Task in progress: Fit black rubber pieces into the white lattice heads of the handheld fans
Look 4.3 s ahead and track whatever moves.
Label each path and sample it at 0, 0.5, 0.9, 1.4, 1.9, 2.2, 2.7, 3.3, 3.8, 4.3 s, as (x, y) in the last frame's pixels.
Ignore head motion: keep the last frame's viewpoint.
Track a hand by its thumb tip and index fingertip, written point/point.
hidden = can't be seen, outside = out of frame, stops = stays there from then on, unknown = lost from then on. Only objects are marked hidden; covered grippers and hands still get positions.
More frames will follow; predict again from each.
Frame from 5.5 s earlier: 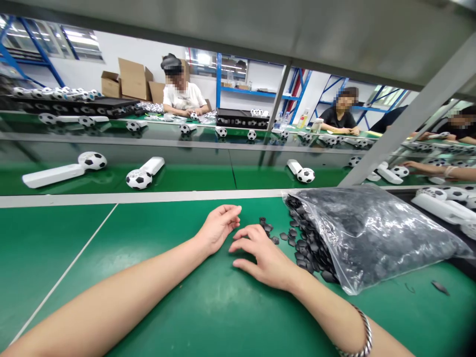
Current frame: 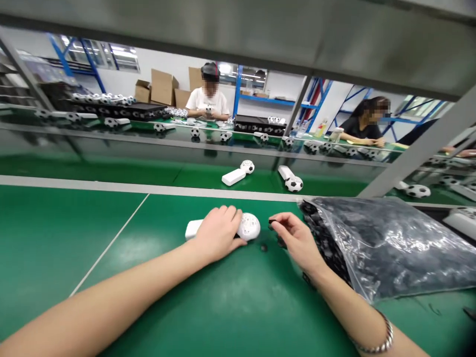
white handheld fan with lattice head: (229, 228) (230, 234) (232, 235) (226, 222) (232, 226) (236, 228) (236, 227) (236, 227) (237, 228) (240, 228)
black pentagonal rubber piece: (271, 222) (250, 243) (249, 241) (227, 233) (233, 237) (237, 241) (236, 241) (236, 242) (235, 244) hidden
black pentagonal rubber piece: (264, 248) (265, 246) (266, 245) (267, 243) (269, 241) (262, 241) (251, 252) (249, 251) (249, 253) hidden
left hand: (247, 245)/(239, 221) (249, 246)/(246, 214) (250, 244)/(250, 221) (223, 221)/(241, 215) (242, 257)/(248, 222) (249, 263)/(252, 226) (254, 265)/(251, 227) (249, 257)/(254, 229) (253, 262)/(254, 228) (246, 261)/(255, 232)
right hand: (272, 221)/(271, 222) (254, 243)/(258, 244) (252, 241)/(258, 225) (266, 246)/(266, 244) (269, 244)/(267, 241) (267, 244)/(262, 242) (253, 253)/(258, 252) (252, 253)/(251, 229) (271, 231)/(270, 219) (275, 233)/(270, 228)

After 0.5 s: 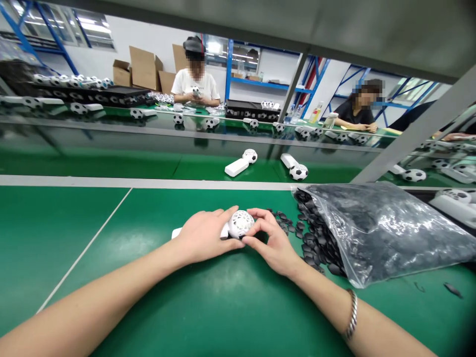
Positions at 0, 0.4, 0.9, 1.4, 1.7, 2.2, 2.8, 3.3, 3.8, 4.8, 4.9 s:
white handheld fan with lattice head: (222, 229) (224, 230) (218, 216) (224, 220) (227, 222) (227, 221) (227, 221) (229, 222) (232, 222) stops
black pentagonal rubber piece: (242, 237) (242, 235) (218, 228) (225, 232) (229, 236) (228, 236) (227, 237) (227, 239) hidden hidden hidden
black pentagonal rubber piece: (245, 246) (253, 241) (261, 235) (263, 233) (255, 236) (243, 247) (242, 246) (242, 248) hidden hidden hidden
black pentagonal rubber piece: hidden hidden hidden hidden hidden hidden hidden (266, 218) (270, 221) (247, 245) (248, 245)
left hand: (242, 241)/(238, 207) (243, 238)/(242, 214) (214, 215)/(233, 207) (235, 252)/(240, 215) (242, 258)/(245, 219) (247, 260)/(244, 220) (242, 252)/(247, 222) (246, 257)/(246, 221) (239, 256)/(248, 225) (249, 257)/(250, 231) (245, 254)/(250, 231)
right hand: (247, 237)/(251, 238) (245, 235)/(251, 218) (259, 239)/(260, 236) (262, 237)/(261, 234) (260, 238)/(255, 237) (245, 248)/(251, 246) (245, 248)/(243, 222) (265, 223)/(264, 210) (269, 225)/(263, 220) (249, 246)/(249, 241) (247, 247)/(250, 239)

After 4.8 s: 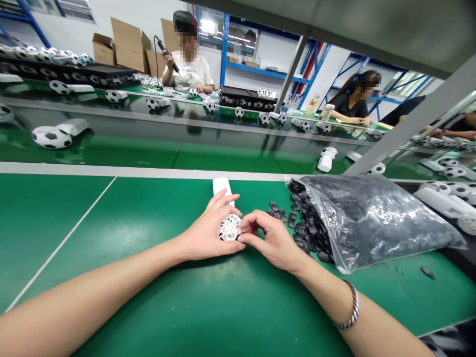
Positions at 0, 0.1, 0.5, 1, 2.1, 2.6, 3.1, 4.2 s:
white handheld fan with lattice head: (227, 212) (227, 212) (229, 213) (232, 217) (237, 214) hidden hidden (241, 219)
black pentagonal rubber piece: hidden hidden hidden (263, 218) hidden hidden (235, 235) (237, 234)
left hand: (241, 246)/(242, 220) (237, 244)/(243, 221) (234, 242)/(244, 222) (243, 257)/(242, 222) (232, 231)/(239, 214) unknown
right hand: (241, 236)/(242, 231) (239, 236)/(242, 229) (236, 235)/(245, 229) (265, 212)/(265, 207) (245, 227)/(241, 226) (237, 237)/(231, 234) (236, 238)/(234, 234) (238, 232)/(247, 234)

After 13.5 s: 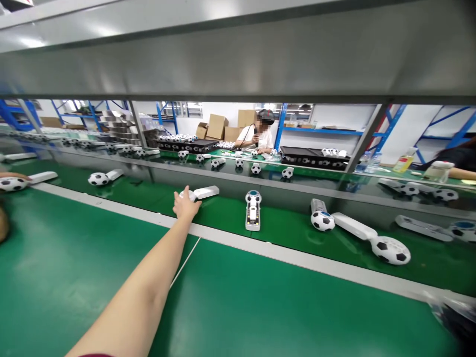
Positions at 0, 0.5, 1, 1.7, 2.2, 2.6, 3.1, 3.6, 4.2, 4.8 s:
white handheld fan with lattice head: (198, 194) (206, 209) outside outside outside outside (332, 347) outside outside outside
left hand: (199, 200)/(187, 188) (208, 218)/(207, 205) outside outside outside outside/(366, 345) (332, 351)/(367, 338) outside outside outside

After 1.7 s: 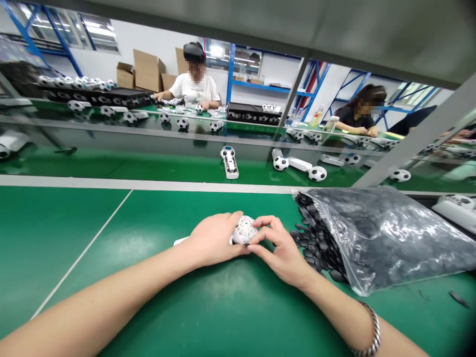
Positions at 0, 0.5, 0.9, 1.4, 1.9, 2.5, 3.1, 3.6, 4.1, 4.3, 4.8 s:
white handheld fan with lattice head: (227, 235) (227, 236) (225, 232) (227, 224) (230, 227) (230, 226) (234, 227) (242, 228) stops
black pentagonal rubber piece: (247, 245) (246, 241) (242, 240) (235, 238) (234, 242) (234, 243) (235, 242) hidden hidden hidden hidden
black pentagonal rubber piece: hidden hidden hidden (270, 234) (260, 238) (251, 248) (249, 249) (236, 251) (234, 249) (229, 246) (230, 246)
black pentagonal rubber piece: hidden hidden hidden hidden hidden hidden hidden hidden (272, 221) (264, 226) (264, 231)
left hand: (251, 249)/(245, 226) (252, 247)/(241, 229) (235, 240)/(246, 217) (226, 225)/(247, 214) (244, 261)/(252, 222) (255, 258)/(252, 225) (252, 260)/(255, 226) (244, 259)/(261, 235) (240, 258)/(260, 234) stops
right hand: (251, 246)/(252, 248) (248, 244)/(250, 220) (277, 218)/(277, 220) (270, 235)/(268, 235) (265, 236)/(259, 238) (253, 247)/(253, 224) (275, 228)/(279, 223) (276, 230)/(274, 229) (272, 222)/(272, 226) (269, 227)/(261, 223) (266, 235)/(259, 226)

